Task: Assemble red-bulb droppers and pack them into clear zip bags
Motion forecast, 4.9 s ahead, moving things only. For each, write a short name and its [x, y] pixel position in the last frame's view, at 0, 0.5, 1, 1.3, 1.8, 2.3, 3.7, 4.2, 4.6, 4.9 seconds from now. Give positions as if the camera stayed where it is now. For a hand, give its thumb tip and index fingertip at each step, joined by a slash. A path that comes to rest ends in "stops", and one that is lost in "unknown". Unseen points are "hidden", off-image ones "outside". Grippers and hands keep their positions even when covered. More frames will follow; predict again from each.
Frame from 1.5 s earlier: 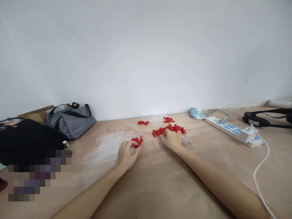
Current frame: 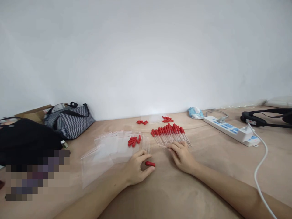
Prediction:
red rubber bulb: [150, 164] [148, 156] [148, 162] [149, 164] [149, 155] [161, 131] hidden hidden hidden hidden
clear dropper tube: [165, 147] [159, 156] [159, 161] [158, 164] [157, 158] [164, 139] hidden hidden hidden hidden
red rubber bulb: hidden hidden hidden hidden hidden hidden [139, 135] [149, 159] [147, 159] [146, 160]
clear dropper tube: hidden hidden hidden hidden hidden hidden [151, 135] [160, 155] [157, 159] [157, 161]
left hand: [151, 166]/[154, 162] [150, 157]/[151, 159] [152, 162]/[153, 165] [153, 165]/[154, 168] [149, 157]/[150, 150] [145, 157]/[145, 159] [141, 132]/[140, 137] [149, 162]/[153, 164] [150, 161]/[151, 165] [149, 161]/[151, 165]
right hand: [171, 151]/[166, 150] [166, 159]/[163, 160] [165, 162]/[162, 164] [164, 164]/[163, 168] [161, 160]/[162, 163] [160, 135]/[160, 134] [153, 136]/[155, 141] [165, 159]/[165, 161] [164, 162]/[163, 163] [162, 164]/[162, 167]

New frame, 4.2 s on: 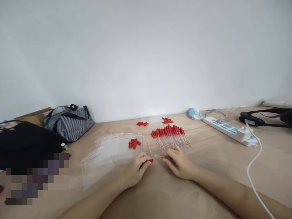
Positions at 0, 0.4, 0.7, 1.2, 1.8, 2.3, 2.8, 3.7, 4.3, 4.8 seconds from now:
red rubber bulb: [150, 161] [148, 161] [147, 162] [148, 167] [148, 167] [160, 136] [161, 133] hidden hidden hidden
clear dropper tube: [161, 156] [158, 160] [158, 163] [157, 166] [156, 166] [165, 141] [164, 140] hidden hidden hidden
red rubber bulb: hidden hidden hidden hidden hidden hidden hidden [133, 144] [137, 136] [140, 140]
clear dropper tube: hidden hidden hidden hidden hidden hidden [149, 147] [149, 146] [166, 144] [164, 147]
left hand: [150, 163]/[154, 165] [151, 162]/[153, 166] [150, 162]/[152, 166] [152, 167]/[152, 172] [153, 167]/[153, 172] [144, 156]/[142, 146] [144, 159]/[146, 154] [136, 146]/[134, 147] [139, 140]/[143, 139] [143, 140]/[146, 140]
right hand: [166, 160]/[166, 162] [165, 163]/[164, 164] [163, 165]/[163, 168] [162, 167]/[162, 171] [160, 166]/[159, 170] [165, 143]/[163, 144] [161, 137]/[161, 136] [151, 145]/[152, 148] [170, 148]/[167, 147] [168, 150]/[166, 151]

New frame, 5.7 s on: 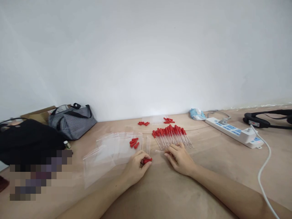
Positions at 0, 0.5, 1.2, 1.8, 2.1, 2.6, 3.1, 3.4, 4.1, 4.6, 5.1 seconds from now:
red rubber bulb: [147, 160] [148, 156] [148, 165] [149, 162] [165, 136] [168, 130] hidden hidden hidden hidden hidden
clear dropper tube: [161, 152] [157, 156] [157, 164] [156, 162] [169, 142] hidden hidden hidden hidden hidden hidden
red rubber bulb: hidden hidden hidden hidden hidden hidden hidden [134, 145] [150, 162] [148, 156] [148, 160]
clear dropper tube: hidden hidden hidden hidden hidden [150, 145] [149, 145] [149, 143] [163, 149] [157, 157] [157, 161]
left hand: [148, 162]/[151, 163] [149, 158]/[153, 158] [152, 165]/[153, 169] [152, 163]/[154, 162] [148, 164]/[146, 167] [149, 166]/[148, 169] [143, 154]/[143, 157] [136, 146]/[136, 146] [151, 163]/[154, 164] [149, 157]/[153, 156] [150, 161]/[153, 163]
right hand: [167, 154]/[166, 157] [164, 159]/[162, 161] [164, 164]/[162, 166] [160, 164]/[162, 167] [168, 143]/[166, 144] [165, 135]/[166, 135] [148, 144]/[153, 149] [150, 144]/[154, 149] [169, 154]/[163, 152] [164, 160]/[161, 160] [164, 162]/[163, 167]

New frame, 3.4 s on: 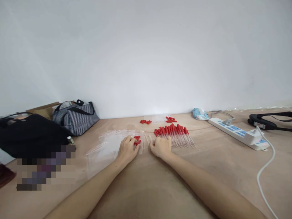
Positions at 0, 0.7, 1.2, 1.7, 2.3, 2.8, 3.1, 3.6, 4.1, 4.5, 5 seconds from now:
red rubber bulb: [136, 143] [152, 160] [151, 154] [150, 158] [150, 162] [151, 157] [153, 141] [156, 131] hidden hidden hidden
clear dropper tube: [151, 141] [165, 147] [160, 155] [159, 159] [159, 162] [157, 158] [160, 146] [158, 139] hidden hidden hidden
red rubber bulb: hidden hidden hidden hidden hidden hidden hidden hidden [132, 141] [141, 142] [152, 159]
clear dropper tube: hidden hidden hidden hidden hidden hidden hidden hidden [148, 139] [149, 140] [164, 154]
left hand: [138, 144]/[138, 144] [153, 161]/[156, 162] [151, 155]/[156, 154] [152, 159]/[155, 161] [154, 164]/[156, 167] [152, 158]/[156, 161] [143, 148]/[144, 141] [138, 148]/[139, 144] [135, 143]/[134, 142] [140, 143]/[144, 141] [155, 162]/[154, 162]
right hand: [152, 142]/[155, 147] [171, 152]/[165, 150] [167, 159]/[163, 159] [167, 160]/[165, 165] [165, 163]/[164, 168] [162, 161]/[160, 163] [162, 150]/[160, 151] [159, 137]/[158, 136] [149, 141]/[152, 143] [150, 139]/[153, 142] [171, 158]/[166, 157]

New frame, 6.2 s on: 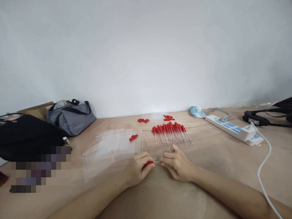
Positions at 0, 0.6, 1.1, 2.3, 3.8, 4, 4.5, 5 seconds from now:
red rubber bulb: [148, 163] [150, 147] [154, 130] hidden hidden hidden hidden hidden
clear dropper tube: [157, 162] [158, 152] [156, 137] hidden hidden hidden hidden hidden
red rubber bulb: hidden hidden [131, 139] [139, 141] [146, 159] [147, 160] [148, 162] [170, 131]
clear dropper tube: [146, 140] [146, 140] [146, 140] [149, 131] [157, 158] [157, 160] [157, 161] [174, 137]
left hand: [153, 163]/[154, 167] [146, 155]/[146, 144] [135, 146]/[134, 142] [139, 143]/[138, 143] [151, 160]/[152, 163] [151, 161]/[152, 165] [154, 163]/[154, 166] [136, 144]/[136, 138]
right hand: [164, 163]/[161, 166] [162, 155]/[159, 156] [157, 135]/[157, 134] [153, 135]/[153, 136] [164, 159]/[162, 162] [165, 159]/[164, 164] [161, 160]/[160, 164] [172, 137]/[171, 137]

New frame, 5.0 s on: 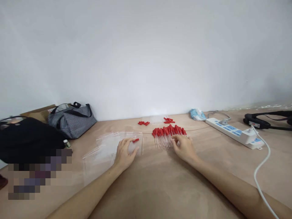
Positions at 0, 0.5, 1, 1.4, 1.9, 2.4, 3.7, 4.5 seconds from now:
red rubber bulb: [171, 133] [176, 128] hidden hidden hidden hidden hidden hidden
red rubber bulb: [136, 141] [136, 141] [136, 141] [135, 137] [150, 156] [149, 157] [147, 150] [148, 130]
clear dropper tube: [142, 145] [142, 145] [142, 145] [142, 144] [164, 149] [159, 156] [155, 155] [151, 140]
left hand: [137, 147]/[136, 140] [137, 150]/[137, 144] [134, 142]/[134, 138] [136, 139]/[137, 138] [151, 159]/[154, 157] [153, 160]/[154, 160] [153, 152]/[148, 149] [152, 131]/[151, 130]
right hand: [173, 140]/[171, 140] [176, 133]/[176, 132] [148, 143]/[149, 142] [146, 142]/[146, 140] [169, 152]/[165, 152] [164, 159]/[160, 158] [158, 157]/[154, 158] [170, 160]/[169, 163]

